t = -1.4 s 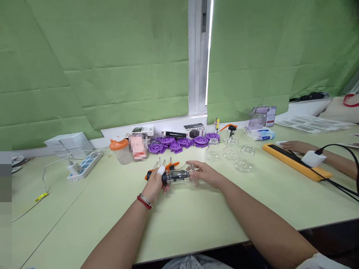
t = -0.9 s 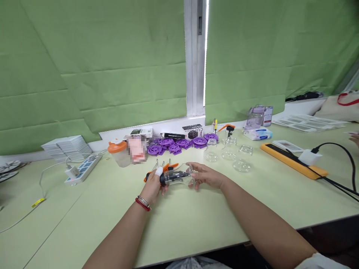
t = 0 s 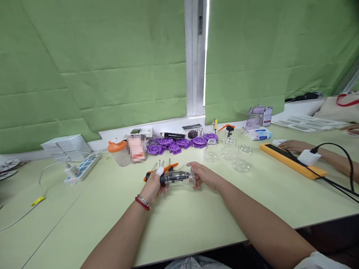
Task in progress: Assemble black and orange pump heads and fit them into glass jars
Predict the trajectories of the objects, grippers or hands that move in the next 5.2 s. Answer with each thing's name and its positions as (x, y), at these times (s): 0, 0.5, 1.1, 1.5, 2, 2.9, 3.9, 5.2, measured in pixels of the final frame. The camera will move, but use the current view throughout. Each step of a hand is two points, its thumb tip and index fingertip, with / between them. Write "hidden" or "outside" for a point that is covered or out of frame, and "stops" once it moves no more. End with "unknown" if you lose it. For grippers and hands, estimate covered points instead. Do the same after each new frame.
right hand: (190, 163)/(187, 169) (190, 169)/(187, 172) (189, 169)/(185, 167) (190, 171)/(185, 160) (190, 165)/(185, 164) (190, 173)/(185, 162) (190, 167)/(184, 168) (189, 171)/(185, 163)

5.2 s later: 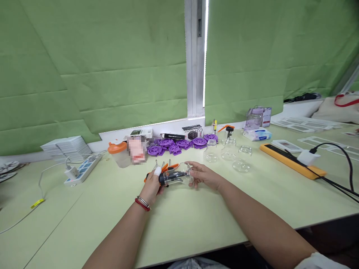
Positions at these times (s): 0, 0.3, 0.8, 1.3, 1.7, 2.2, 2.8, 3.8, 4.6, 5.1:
clear glass jar: (180, 175) (180, 176) (180, 176) (180, 175) (181, 176) (182, 176) (184, 176) (191, 153) stops
black and orange pump head: (164, 179) (164, 179) (165, 179) (164, 179) (165, 178) (165, 178) (170, 174) (190, 141) stops
black and orange pump head: hidden hidden hidden hidden hidden hidden hidden (172, 171) (172, 168) (160, 172)
left hand: (161, 165)/(168, 172) (160, 166)/(168, 173) (162, 167)/(166, 175) (162, 167)/(168, 177) (163, 166)/(167, 178) (163, 166)/(169, 175) (165, 168)/(169, 171) (160, 171)/(159, 166) (167, 171)/(165, 169) (165, 169)/(163, 168)
right hand: (190, 172)/(185, 164) (191, 167)/(184, 169) (190, 167)/(186, 173) (189, 171)/(185, 167) (189, 165)/(186, 171) (190, 164)/(188, 174) (186, 185)/(181, 163) (188, 157)/(194, 148) (188, 169)/(184, 169) (204, 152)/(213, 141)

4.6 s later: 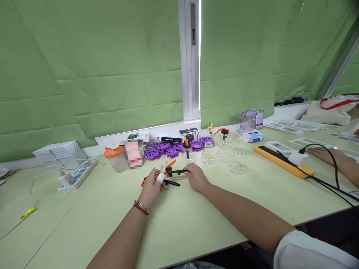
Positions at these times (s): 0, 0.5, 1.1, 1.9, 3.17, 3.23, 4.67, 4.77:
clear glass jar: (208, 154) (208, 154) (209, 153) (185, 176) (181, 180) (181, 180) (180, 178) (180, 178)
black and orange pump head: (170, 172) (158, 176) (159, 177) (162, 181) (166, 183) (166, 183) (162, 181) (162, 181)
left hand: (165, 175)/(163, 173) (162, 173)/(160, 172) (159, 170)/(159, 173) (160, 169)/(166, 175) (164, 172)/(168, 180) (165, 172)/(168, 180) (158, 169)/(163, 181) (159, 169)/(163, 182)
right hand: (186, 172)/(182, 173) (200, 155)/(209, 144) (203, 157)/(212, 150) (189, 182)/(178, 168) (185, 172)/(183, 167) (186, 168)/(183, 168) (186, 170)/(182, 171) (187, 166)/(183, 176)

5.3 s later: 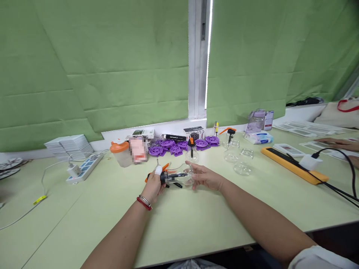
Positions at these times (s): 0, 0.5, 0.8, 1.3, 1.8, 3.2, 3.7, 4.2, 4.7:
right hand: (191, 175)/(185, 162) (192, 164)/(187, 158) (192, 165)/(186, 171) (192, 171)/(186, 162) (192, 166)/(186, 162) (191, 172)/(186, 161) (191, 171)/(186, 162) (192, 168)/(186, 166) (190, 165)/(187, 173)

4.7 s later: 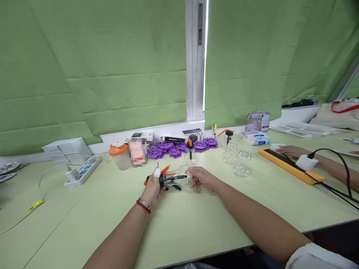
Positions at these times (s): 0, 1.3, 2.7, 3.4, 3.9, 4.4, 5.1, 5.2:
clear glass jar: (181, 178) (180, 177) (204, 157) stops
black and orange pump head: (164, 180) (163, 179) (204, 146) stops
clear glass jar: (242, 164) (242, 164) (242, 164) (242, 164) (239, 164) (192, 163) (193, 166) (193, 167)
black and orange pump head: (169, 184) (169, 184) (169, 184) (160, 181) (157, 175) (150, 170) (153, 169) (154, 169)
left hand: (160, 167)/(166, 179) (160, 166)/(164, 174) (164, 187)/(166, 177) (166, 185)/(165, 179) (168, 178)/(163, 168) (160, 171)/(154, 165) stops
right hand: (189, 167)/(185, 175) (185, 183)/(181, 163) (203, 162)/(209, 151) (229, 158)/(255, 147) (232, 170)/(245, 162) (200, 175)/(196, 154) (201, 166)/(198, 157) (201, 166)/(197, 157)

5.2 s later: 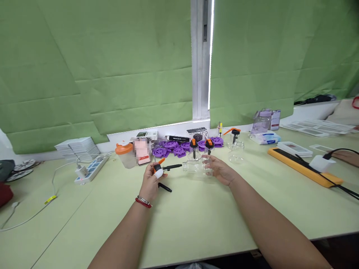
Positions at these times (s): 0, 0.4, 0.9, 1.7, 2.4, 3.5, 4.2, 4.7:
clear glass jar: (199, 167) (191, 173) (190, 177) (189, 177) (188, 178) stops
black and orange pump head: (159, 168) (168, 174) (171, 177) (172, 180) (171, 180) hidden (170, 180) (169, 180)
left hand: (163, 170)/(160, 165) (171, 171)/(170, 169) (170, 169)/(168, 168) (169, 170)/(173, 179) (168, 169)/(171, 177) unknown
right hand: (206, 166)/(202, 157) (199, 172)/(195, 163) (197, 175)/(194, 164) (197, 178)/(193, 166) (196, 190)/(192, 168) (196, 167)/(193, 174) (197, 194)/(192, 169) (195, 182)/(192, 172)

